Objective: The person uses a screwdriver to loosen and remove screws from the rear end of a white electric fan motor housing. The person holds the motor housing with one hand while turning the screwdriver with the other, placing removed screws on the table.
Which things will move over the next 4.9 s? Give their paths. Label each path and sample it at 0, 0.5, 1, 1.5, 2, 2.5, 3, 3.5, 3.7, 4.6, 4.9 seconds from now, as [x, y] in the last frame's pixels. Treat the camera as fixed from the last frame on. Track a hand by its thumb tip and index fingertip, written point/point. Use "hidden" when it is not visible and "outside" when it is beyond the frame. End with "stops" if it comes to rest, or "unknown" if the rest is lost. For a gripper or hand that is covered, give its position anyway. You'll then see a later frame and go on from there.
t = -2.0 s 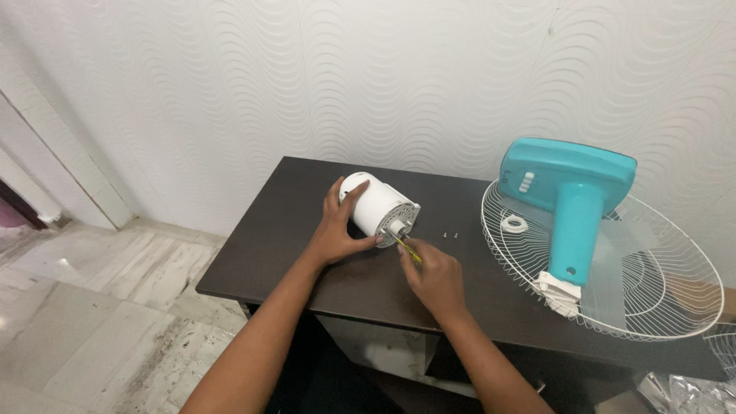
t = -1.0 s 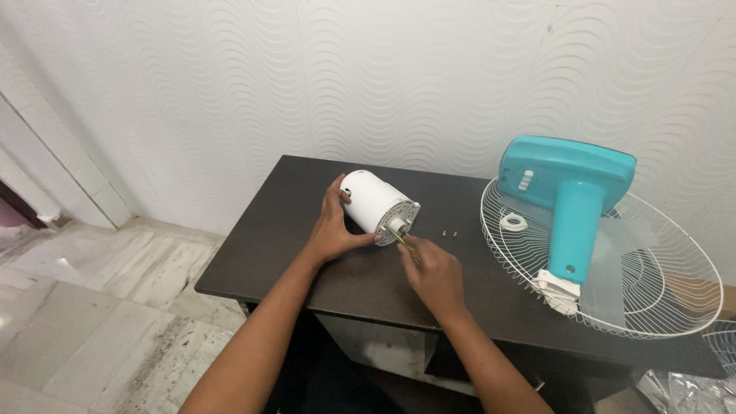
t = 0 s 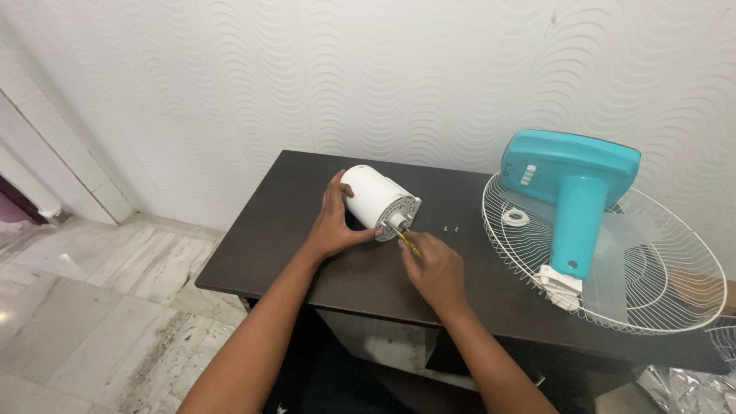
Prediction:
left hand: [379, 236]/[341, 171] [380, 235]/[342, 171] [380, 236]/[345, 172] [380, 237]/[351, 175] stops

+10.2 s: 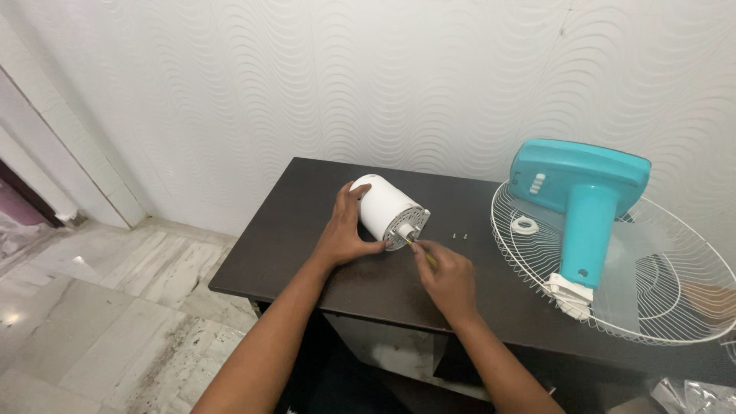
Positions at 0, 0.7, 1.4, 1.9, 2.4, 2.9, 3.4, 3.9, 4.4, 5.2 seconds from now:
left hand: [388, 249]/[368, 185] [385, 246]/[368, 183] [390, 236]/[389, 223] [394, 250]/[390, 195] [392, 251]/[390, 195] [391, 249]/[389, 194] [413, 197]/[403, 183] [426, 194]/[405, 191] [417, 187]/[397, 190] [413, 185]/[396, 191]

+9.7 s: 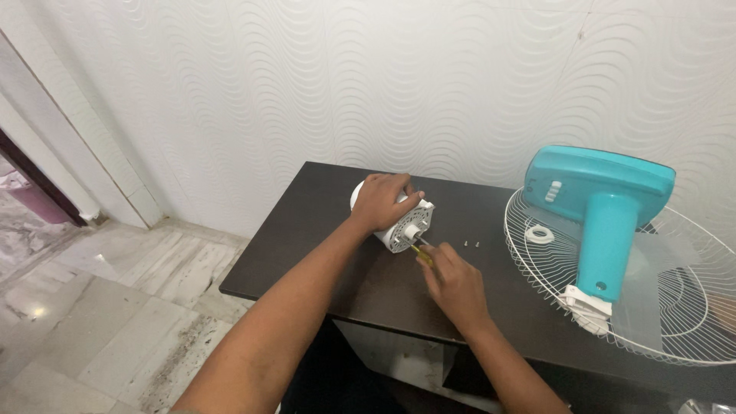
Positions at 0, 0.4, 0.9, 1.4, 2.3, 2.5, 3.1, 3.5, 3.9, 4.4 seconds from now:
yellow-handled screwdriver: [423, 256] [421, 258] [423, 262] [420, 258] [420, 248] [413, 247] [411, 253] [413, 259] [408, 253] [412, 258]
left hand: [422, 197]/[407, 198] [422, 196]/[407, 198] [421, 198]/[406, 198] [421, 197]/[406, 197] [428, 198]/[410, 201] [429, 199]/[411, 201] [409, 202]/[405, 198] [405, 258]/[396, 199] [400, 254]/[396, 199] [396, 254]/[397, 200]
right hand: [420, 263]/[427, 251] [421, 265]/[421, 250] [415, 261]/[419, 251] [418, 263]/[420, 250] [421, 256]/[420, 244] [419, 264]/[415, 246] [410, 264]/[410, 253] stops

